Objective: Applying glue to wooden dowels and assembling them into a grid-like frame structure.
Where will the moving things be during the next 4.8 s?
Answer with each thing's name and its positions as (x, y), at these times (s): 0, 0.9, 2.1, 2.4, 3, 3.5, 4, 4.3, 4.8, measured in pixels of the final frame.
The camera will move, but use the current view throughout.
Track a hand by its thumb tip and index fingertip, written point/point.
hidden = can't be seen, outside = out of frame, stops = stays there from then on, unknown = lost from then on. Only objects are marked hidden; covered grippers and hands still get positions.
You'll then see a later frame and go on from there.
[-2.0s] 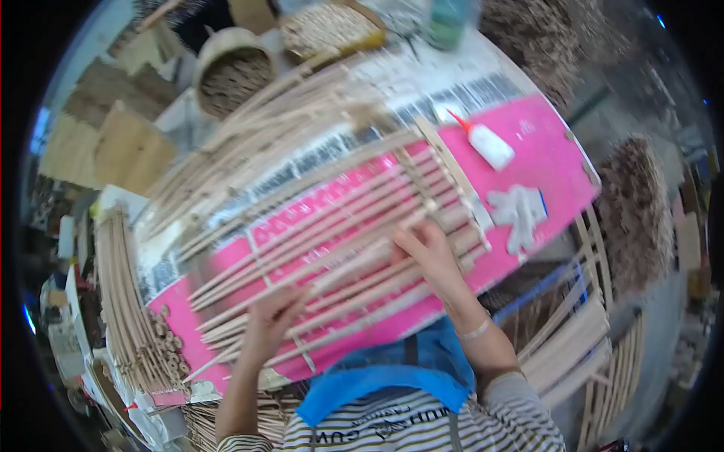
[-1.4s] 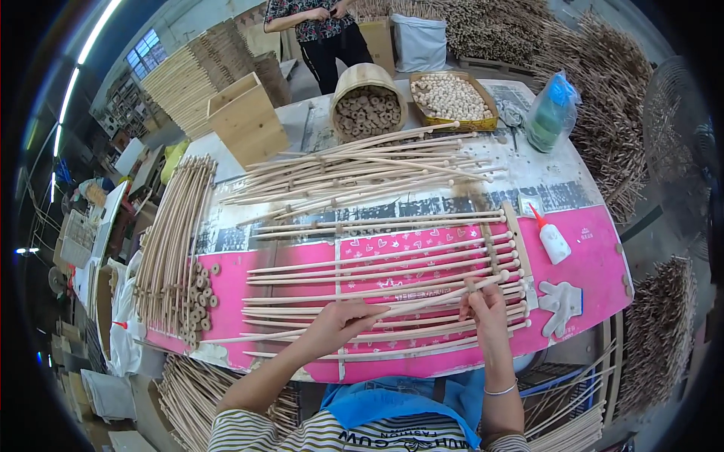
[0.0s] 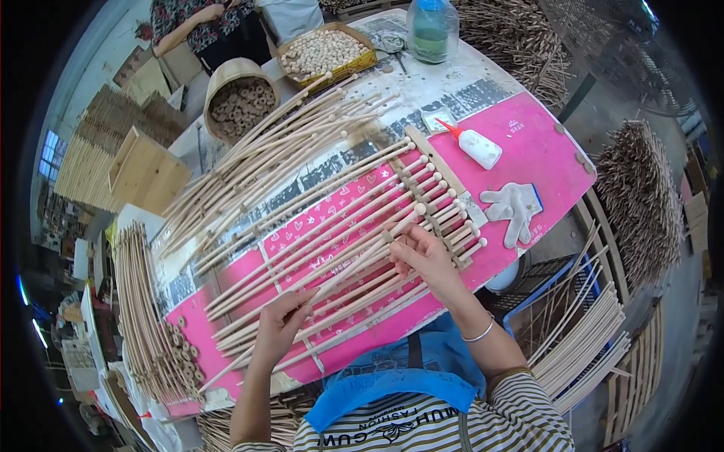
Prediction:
wooden dowel with ball tip and ring: (315, 292) (316, 207) (299, 229) stops
left hand: (308, 308)/(314, 291) (329, 207)/(333, 200) (333, 213)/(341, 200) (340, 214)/(338, 193) (391, 344)/(399, 331) (390, 352)/(398, 337) (395, 357)/(403, 343) (365, 425)/(371, 409) outside
right hand: (393, 244)/(386, 231) (410, 239)/(397, 226) (399, 170)/(399, 164) (393, 186)/(388, 174) outside outside outside outside outside

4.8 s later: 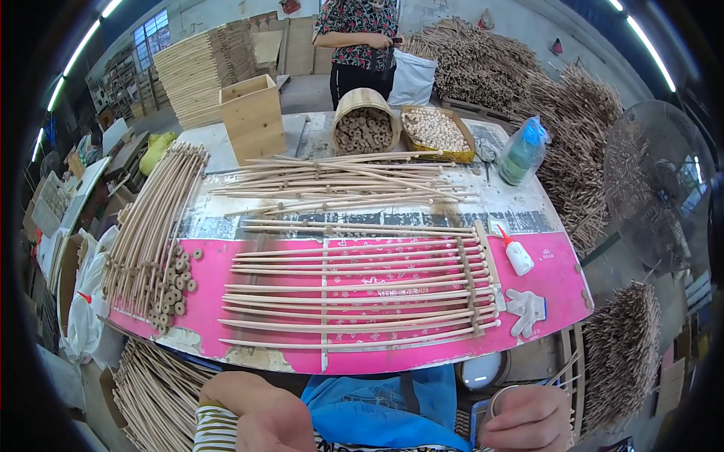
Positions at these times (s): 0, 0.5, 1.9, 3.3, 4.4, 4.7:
wooden dowel with ball tip and ring: (360, 232) (360, 232) (360, 232) (360, 232) (377, 239) (376, 239)
left hand: outside outside outside/(430, 448) (375, 376)/(391, 358) (357, 239)/(367, 230) (357, 239)/(365, 233)
right hand: outside outside (517, 418)/(534, 410) (383, 371)/(391, 371) (378, 368)/(386, 368) (380, 365)/(388, 365)

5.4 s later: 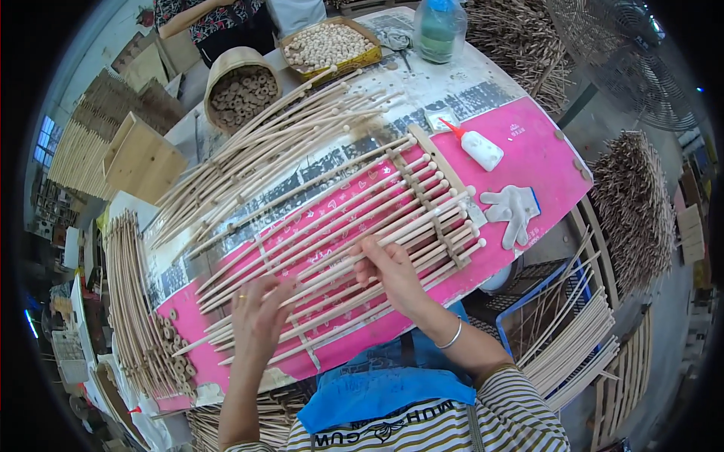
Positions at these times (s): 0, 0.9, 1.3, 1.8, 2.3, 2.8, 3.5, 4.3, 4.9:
wooden dowel with ball tip and ring: (324, 279) (336, 295) (333, 302) (329, 302) (322, 297) (307, 227) (314, 214) (301, 218) (301, 218)
wooden dowel with ball tip and ring: (296, 191) (296, 191) (296, 191) (296, 191) (296, 191) (296, 191) (296, 191) (275, 198) (344, 276)
left hand: (283, 309)/(282, 281) (327, 311)/(326, 302) (311, 327)/(313, 319) (307, 325)/(309, 317) (306, 317)/(307, 308) (310, 230)/(315, 215) (320, 218)/(326, 200) (269, 215)/(276, 198) (278, 326)/(271, 295)
right hand: (369, 239)/(351, 254) (336, 304)/(326, 284) (385, 259)/(377, 248) (393, 250)/(380, 238) (391, 244)/(385, 237) (413, 224)/(403, 223) (407, 230)/(396, 225) (395, 248)/(384, 241) (414, 229)/(396, 241)

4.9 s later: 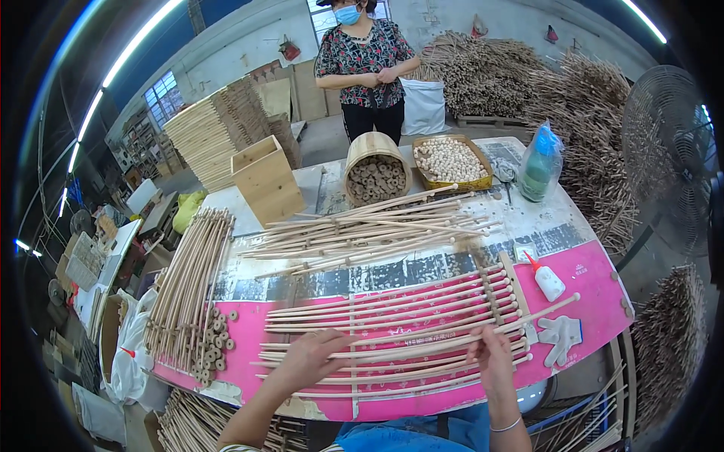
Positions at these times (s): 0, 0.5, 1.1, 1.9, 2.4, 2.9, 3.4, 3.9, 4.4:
wooden dowel with ball tip and ring: (424, 347) (400, 359) (394, 365) (387, 393) (392, 390) (405, 364) (395, 279) (405, 279) (408, 278)
left hand: (354, 363)/(361, 338) (384, 372)/(390, 354) (367, 382)/(376, 351) (349, 407)/(363, 396) (351, 406)/(363, 395) (361, 378)/(372, 370) (392, 283)/(399, 277) (406, 281)/(412, 276) (410, 284)/(416, 272)
right hand: (489, 328)/(472, 334) (439, 345)/(424, 350) (414, 362)/(409, 346) (459, 360)/(452, 344) (464, 367)/(458, 345) (470, 343)/(466, 328) (490, 325)/(485, 315) stops

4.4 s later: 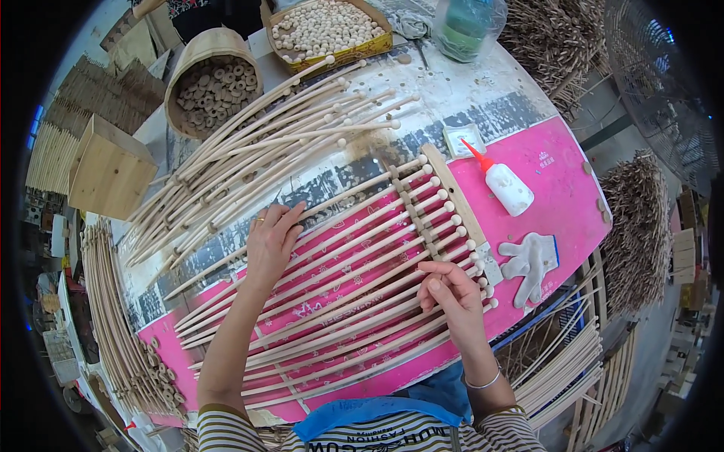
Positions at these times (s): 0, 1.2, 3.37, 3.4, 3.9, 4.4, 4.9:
white glue bottle with red nozzle: (507, 186) (507, 186) (507, 186) (502, 182) (509, 169) (501, 177) (511, 172)
wooden dowel with ball tip and ring: (294, 219) (292, 214) (283, 224) (280, 225) (280, 219) stops
left hand: (300, 229)/(302, 208) (307, 222)/(317, 196) (323, 221)/(322, 194) (322, 222)/(317, 195) (279, 285)/(268, 261) (248, 353)/(245, 347) (262, 359)/(255, 350)
right hand: (432, 280)/(421, 266) (428, 275)/(416, 259) (510, 165)/(518, 138) (509, 167)/(517, 141) (517, 174)/(526, 150) (510, 180)/(522, 154) (518, 173)/(524, 150)

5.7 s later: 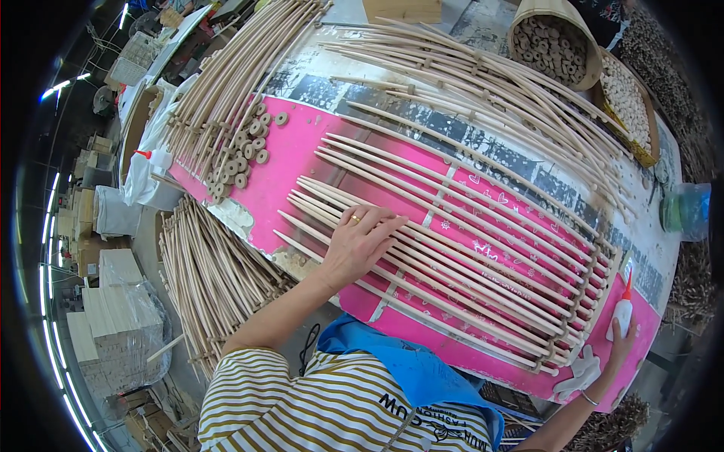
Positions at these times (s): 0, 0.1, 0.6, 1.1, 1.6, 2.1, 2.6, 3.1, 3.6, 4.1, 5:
white glue bottle with red nozzle: (621, 315) (621, 312) (625, 330) (616, 311) (469, 143) (428, 122) (422, 120) (424, 122) (428, 126) (423, 130) (411, 146)
left hand: (390, 241)/(401, 221) (396, 235)/(408, 206) (445, 167)/(453, 133) (452, 175)/(458, 144) (471, 187)/(466, 161) (479, 190)/(474, 157) (480, 190)/(475, 158) (479, 192)/(476, 160) (479, 191)/(474, 162) (479, 190)/(474, 165) (473, 186)/(477, 168)
right hand: (616, 319)/(629, 313) (615, 319)/(628, 315) (623, 344)/(625, 336) (625, 332)/(616, 304) (471, 164)/(486, 133) (434, 134)/(444, 109) (428, 131)/(438, 108) (428, 133)/(439, 110) (432, 137)/(442, 112) (429, 139)/(436, 113) (419, 156)/(422, 129)

